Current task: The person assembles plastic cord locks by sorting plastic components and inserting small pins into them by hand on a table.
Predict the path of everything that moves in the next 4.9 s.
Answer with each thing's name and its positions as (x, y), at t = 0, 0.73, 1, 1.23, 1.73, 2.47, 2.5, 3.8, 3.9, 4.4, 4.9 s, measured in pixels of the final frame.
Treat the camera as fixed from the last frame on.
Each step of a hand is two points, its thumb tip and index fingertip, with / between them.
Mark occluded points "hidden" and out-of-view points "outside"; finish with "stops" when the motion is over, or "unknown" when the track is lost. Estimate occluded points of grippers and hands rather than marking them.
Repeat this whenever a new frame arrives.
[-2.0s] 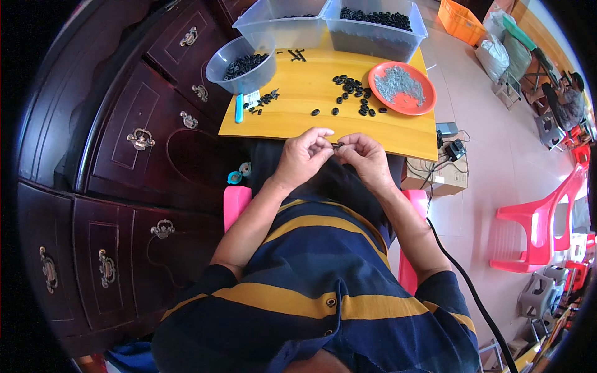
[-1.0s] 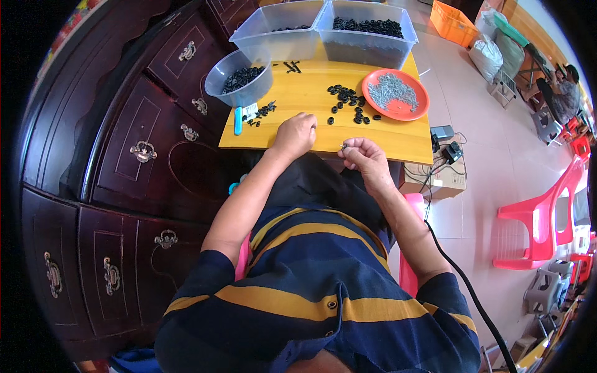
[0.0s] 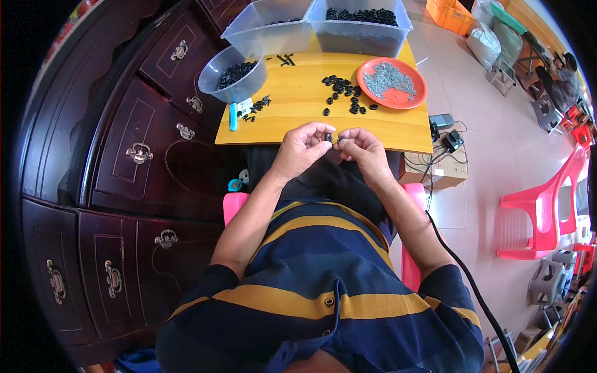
black oval plastic cord lock half: (328, 138) (332, 140) (333, 140) (334, 143) (341, 136) (341, 137) (341, 137) hidden hidden hidden hidden
left hand: (328, 145)/(332, 132) (331, 146)/(337, 133) (331, 148)/(339, 135) (333, 151)/(343, 139) (343, 145)/(343, 126) (343, 143)/(343, 132) (343, 143)/(343, 132) (289, 16)/(292, 10) (303, 47)/(308, 42) (327, 105)/(334, 87) (328, 88)/(342, 77)
right hand: (342, 142)/(340, 138) (341, 144)/(339, 139) (341, 144)/(339, 141) (341, 144)/(338, 146) (349, 135)/(344, 137) (351, 135)/(346, 138) (352, 135)/(346, 138) (319, 157)/(311, 161) (329, 157)/(316, 161) (341, 154)/(317, 157) (334, 147)/(306, 153)

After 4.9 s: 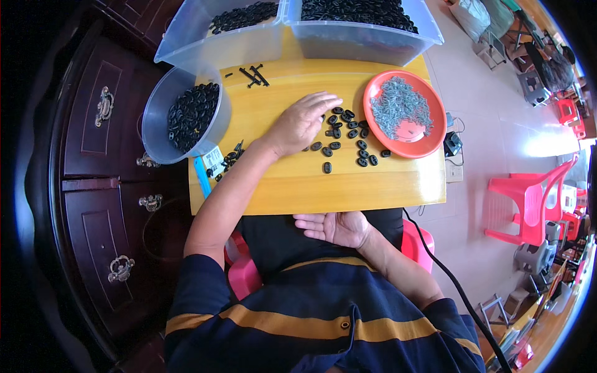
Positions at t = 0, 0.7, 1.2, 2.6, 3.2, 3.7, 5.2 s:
left hand: (322, 120)/(340, 104) (330, 136)/(329, 130) (355, 185)/(354, 180) (403, 136)/(403, 133) (356, 147)/(360, 146) (351, 187)/(358, 173) (331, 168)/(339, 151)
right hand: (334, 190)/(301, 203) (321, 215)/(305, 225) (367, 183)/(349, 189) (351, 202)/(344, 199) (362, 196)/(356, 192) (366, 192)/(365, 180) (365, 195)/(365, 188)

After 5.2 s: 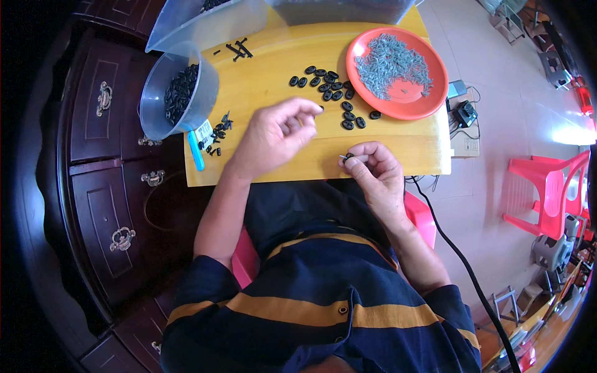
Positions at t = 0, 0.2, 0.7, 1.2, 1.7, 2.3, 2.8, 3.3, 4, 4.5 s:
black oval plastic cord lock half: (348, 158) (348, 158) (347, 159) (359, 159) (360, 159) (355, 156) (350, 160) (348, 160) (345, 163) (350, 159)
black oval plastic cord lock half: (294, 81) (294, 81) (290, 80) (339, 149) (343, 162) (329, 148) (337, 155) (339, 159) (342, 163) (350, 159)
small silver metal pin: (342, 157) (342, 157) (341, 159) (357, 158) (359, 157) (350, 156) (344, 160) (344, 160) hidden hidden
left hand: (310, 132)/(318, 114) (285, 94)/(289, 77) (290, 84)/(290, 77) (333, 151)/(334, 147) (344, 165)/(348, 155) (331, 158)/(337, 138) (340, 168)/(346, 146) (341, 171)/(350, 150) (345, 182)/(357, 150) (346, 162)/(353, 144)
right hand: (349, 161)/(350, 153) (349, 163)/(349, 155) (348, 165)/(349, 155) (363, 160)/(360, 152) (365, 163)/(362, 153) (359, 160)/(358, 150) (354, 164)/(354, 155) (353, 165)/(354, 156) (351, 163)/(343, 159) (362, 154)/(355, 155)

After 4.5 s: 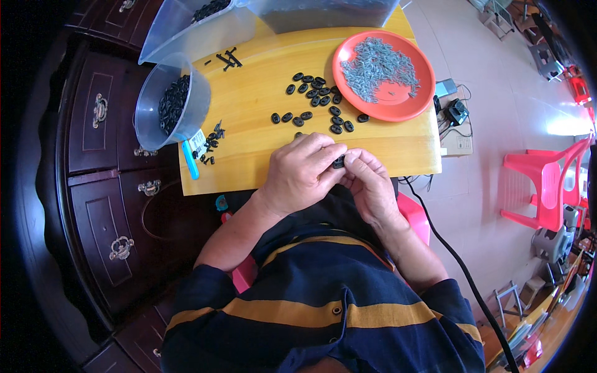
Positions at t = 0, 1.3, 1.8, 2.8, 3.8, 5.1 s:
bunch of black oval plastic pieces: (318, 99) (318, 99) (318, 99) (326, 132) (306, 153) (337, 190)
left hand: (336, 166)/(342, 148) (337, 175)/(337, 162) (197, 41)/(189, 12) (313, 178)/(322, 131) (280, 185)/(285, 163) (323, 228)/(334, 197)
right hand: (351, 157)/(345, 158) (349, 162)/(342, 165) (317, 198)/(309, 202) (320, 161)/(288, 180) (318, 162)/(289, 174) (337, 171)/(317, 170)

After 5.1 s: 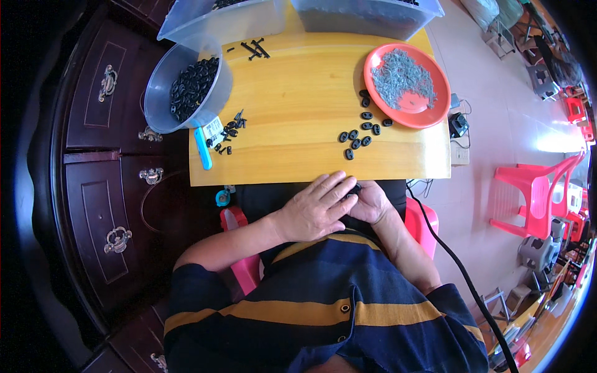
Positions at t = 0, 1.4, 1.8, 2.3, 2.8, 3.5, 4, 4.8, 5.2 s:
bunch of black oval plastic pieces: (354, 189) (344, 191) (342, 192) (343, 192) (345, 192) (309, 163) (271, 133) hidden hidden
left hand: (340, 226)/(355, 196) (360, 172)/(365, 140) (366, 120)/(378, 103) (382, 134)/(383, 101) (379, 178)/(392, 136) (363, 234)/(376, 209) (220, 210)/(221, 161) (271, 172)/(273, 166) (276, 178)/(276, 171)
right hand: (353, 171)/(333, 169) (351, 167)/(328, 171) (346, 170)/(323, 175) (348, 169)/(325, 173) (352, 168)/(329, 171) (367, 185)/(351, 178) (276, 103)/(264, 106) outside (316, 2)/outside

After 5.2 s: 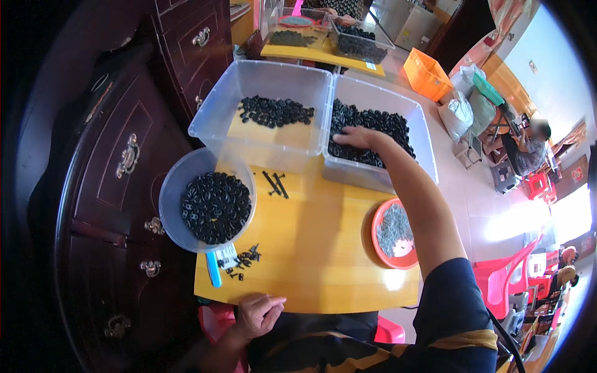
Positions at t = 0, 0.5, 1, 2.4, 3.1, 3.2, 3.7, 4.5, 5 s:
bunch of black oval plastic pieces: hidden (364, 148) (362, 144) (335, 239) (329, 249) (330, 249) (331, 243) (339, 250) (341, 254)
left hand: (282, 306)/(283, 301) (284, 302)/(284, 297) (282, 303)/(283, 300) (333, 259)/(320, 225) (310, 260)/(314, 229) (312, 261)/(319, 232) (310, 258)/(313, 241) (324, 269)/(334, 254) (308, 278)/(314, 261)
right hand: (332, 140)/(344, 133) (343, 146)/(347, 147) (342, 138)/(352, 143) (330, 234)/(333, 231) (349, 257)/(359, 236) (351, 259)/(361, 238) (347, 263)/(350, 249) (348, 282)/(348, 271) (383, 261)/(389, 251)

